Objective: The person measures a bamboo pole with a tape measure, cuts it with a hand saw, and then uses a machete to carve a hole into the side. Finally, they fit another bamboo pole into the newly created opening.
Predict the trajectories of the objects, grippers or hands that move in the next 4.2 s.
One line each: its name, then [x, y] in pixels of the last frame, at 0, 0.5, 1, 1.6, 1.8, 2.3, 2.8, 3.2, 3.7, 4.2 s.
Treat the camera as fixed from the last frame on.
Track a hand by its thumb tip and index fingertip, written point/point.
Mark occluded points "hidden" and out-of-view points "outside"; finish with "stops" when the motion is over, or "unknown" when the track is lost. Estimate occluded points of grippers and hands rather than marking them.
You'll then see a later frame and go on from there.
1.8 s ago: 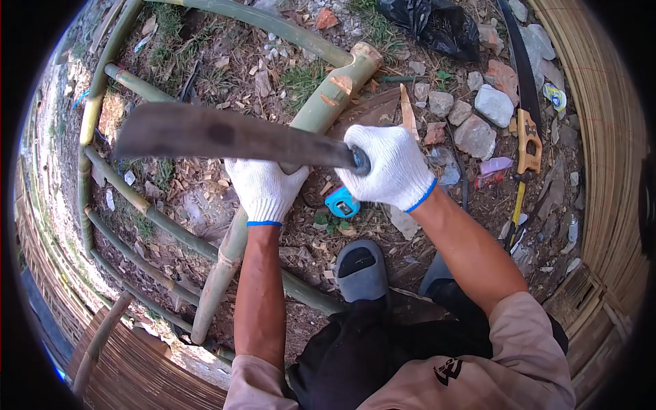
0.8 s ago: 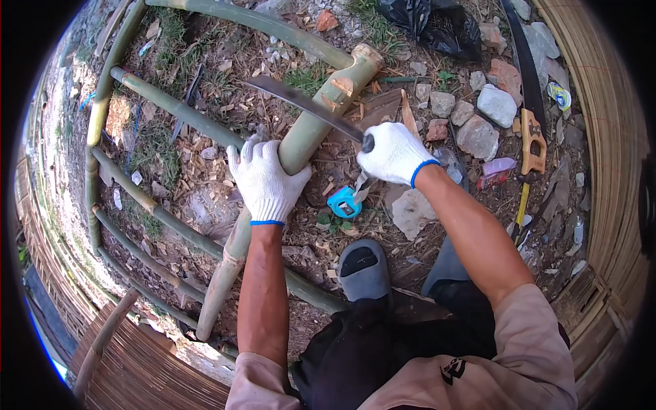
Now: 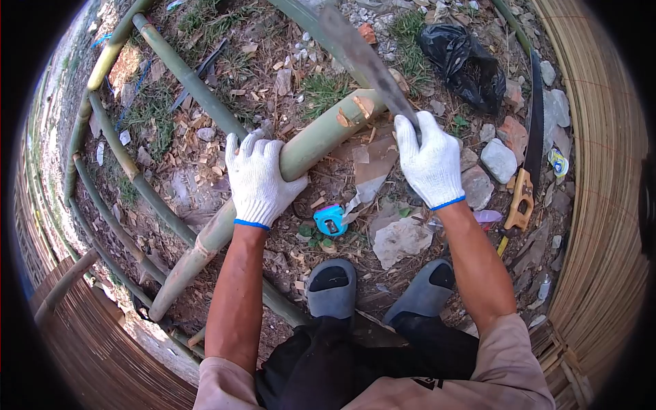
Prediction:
machete: [381, 82] [371, 106] [449, 85] [360, 106] [349, 130] [333, 114] [262, 181] [344, 124] [303, 134] [357, 121]
right hand: [399, 122]/[410, 129] [389, 135]/[401, 142] [411, 114]/[418, 127] [383, 158]/[398, 143] [379, 173]/[390, 166] [358, 175]/[374, 175] [334, 191]/[354, 186] [374, 170]/[383, 170] [355, 189]/[373, 188] [389, 168]/[397, 166]

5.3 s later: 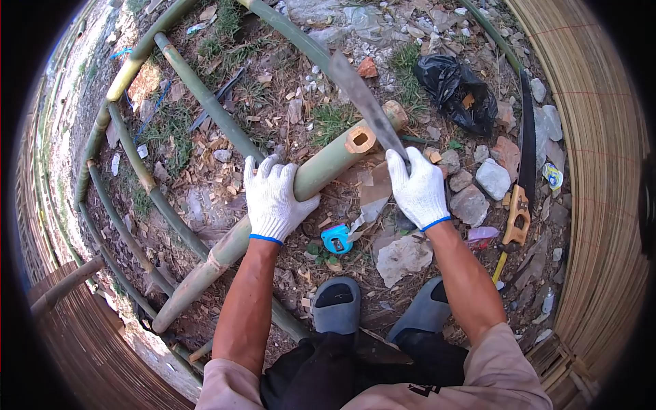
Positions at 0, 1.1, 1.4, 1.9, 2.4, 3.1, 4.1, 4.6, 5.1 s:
machete: [377, 121] [362, 144] [349, 155] [310, 167] [351, 147] [320, 160] [328, 147] [334, 151] [351, 146]
right hand: [392, 156]/[402, 164] [384, 195]/[392, 173] [369, 201]/[381, 201] [368, 197]/[382, 208] [378, 190]/[388, 195] [374, 199]/[386, 196] [369, 187]/[379, 189] [374, 196]/[384, 196] [380, 189]/[386, 190]

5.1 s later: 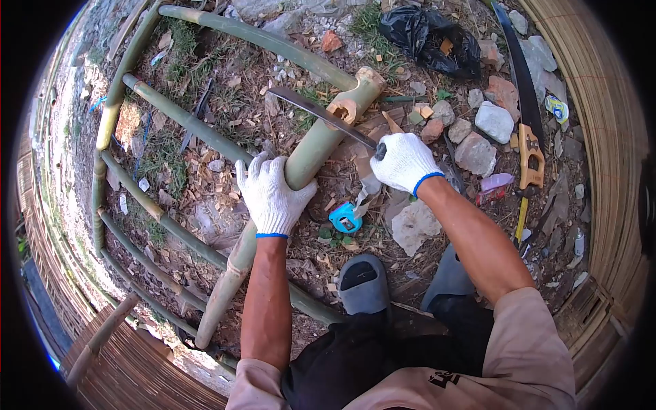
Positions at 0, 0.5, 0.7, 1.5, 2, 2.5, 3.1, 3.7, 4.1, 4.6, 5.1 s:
machete: [335, 122] [295, 142] [316, 129] [352, 92] [368, 62] [349, 87] [347, 87] [366, 79] [352, 112] [334, 122] [282, 133]
right hand: [376, 158]/[383, 158] [363, 170]/[373, 169] [368, 165]/[379, 167] [385, 136]/[392, 120] [380, 117]/[390, 121] [376, 123]/[390, 127] [372, 123]/[390, 130] [382, 117]/[396, 127] [379, 155]/[382, 130] [375, 154]/[383, 149] [361, 170]/[359, 152]

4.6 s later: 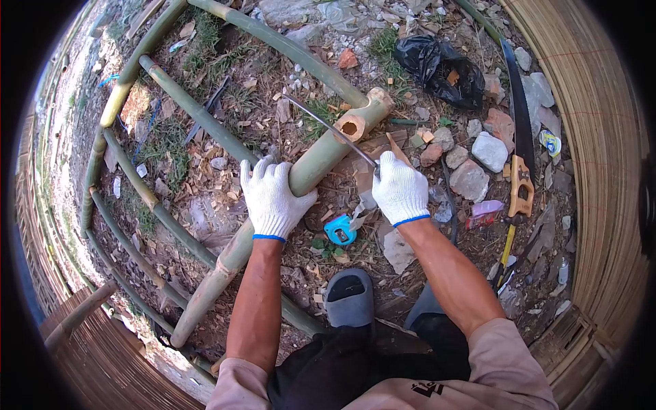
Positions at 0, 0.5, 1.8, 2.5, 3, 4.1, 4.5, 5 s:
machete: [341, 136] [298, 137] [337, 139] [340, 135] [349, 132] [327, 152] [380, 92] [397, 81]
right hand: [377, 171]/[384, 167] [366, 183]/[368, 165] [371, 181]/[377, 175] [368, 176]/[376, 173] [375, 175]/[386, 169] [373, 187]/[382, 183] [398, 146]/[410, 129] [399, 123]/[405, 136]

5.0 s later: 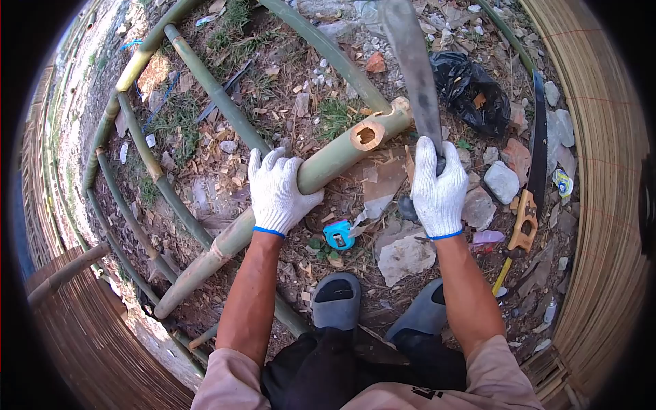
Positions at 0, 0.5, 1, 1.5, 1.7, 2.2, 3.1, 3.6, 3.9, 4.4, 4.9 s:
machete: [423, 97] [379, 126] [382, 137] [388, 125] [408, 109] [370, 157] [365, 150] [407, 120] [412, 141] [470, 200] [463, 182]
left hand: [316, 193]/[301, 163] [316, 190]/[300, 160] [316, 193]/[302, 163] [314, 195]/[298, 165] [316, 192]/[300, 162] [320, 194]/[302, 162] [319, 194]/[303, 162] [315, 193]/[297, 163] [316, 194]/[298, 165] [318, 195]/[296, 169] [192, 236]/[190, 228]
right hand: [418, 142]/[422, 154] [398, 158]/[412, 169] [392, 166]/[408, 176] [394, 164]/[405, 173] [409, 149]/[418, 162] [383, 203]/[395, 195] [395, 185]/[402, 183] [399, 170]/[406, 180] [421, 194]/[438, 198] [481, 249]/[501, 245] [487, 222]/[506, 200]

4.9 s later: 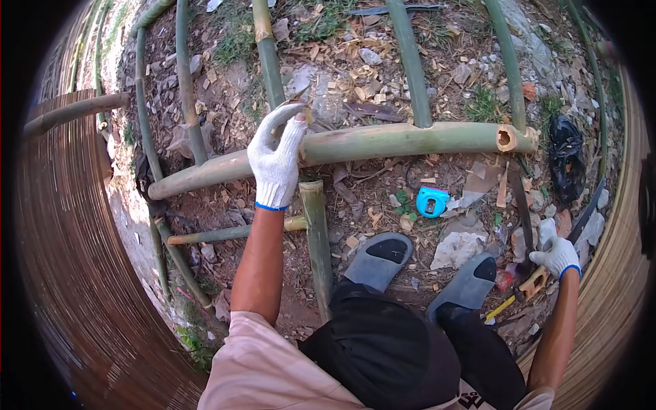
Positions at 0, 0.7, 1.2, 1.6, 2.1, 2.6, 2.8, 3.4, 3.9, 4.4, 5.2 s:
machete: [524, 217] [512, 223] stops
short bamboo pole with side rung: [319, 251] [322, 261] [327, 267] [327, 267] [327, 267] [327, 267] [327, 267] [324, 261] [314, 272] [281, 280] [309, 218]
left hand: [299, 118]/[295, 108] [337, 299]/[315, 295] [299, 273]/[292, 272] [267, 276]/[268, 276] [345, 337]/[332, 332] [329, 317]/[313, 309] [304, 276]/[291, 271] [335, 289]/[312, 282] [331, 333]/[315, 326] [315, 366]/[297, 353] [318, 291]/[310, 281]
right hand: [533, 258]/[548, 251] [482, 176]/[489, 159] [459, 224]/[468, 207] [352, 276]/[350, 259] [325, 282]/[320, 278] [357, 265]/[353, 255] [392, 260]/[394, 247] [399, 275]/[404, 264] [318, 312]/[309, 306] [283, 324]/[260, 322] [292, 255]/[304, 225]

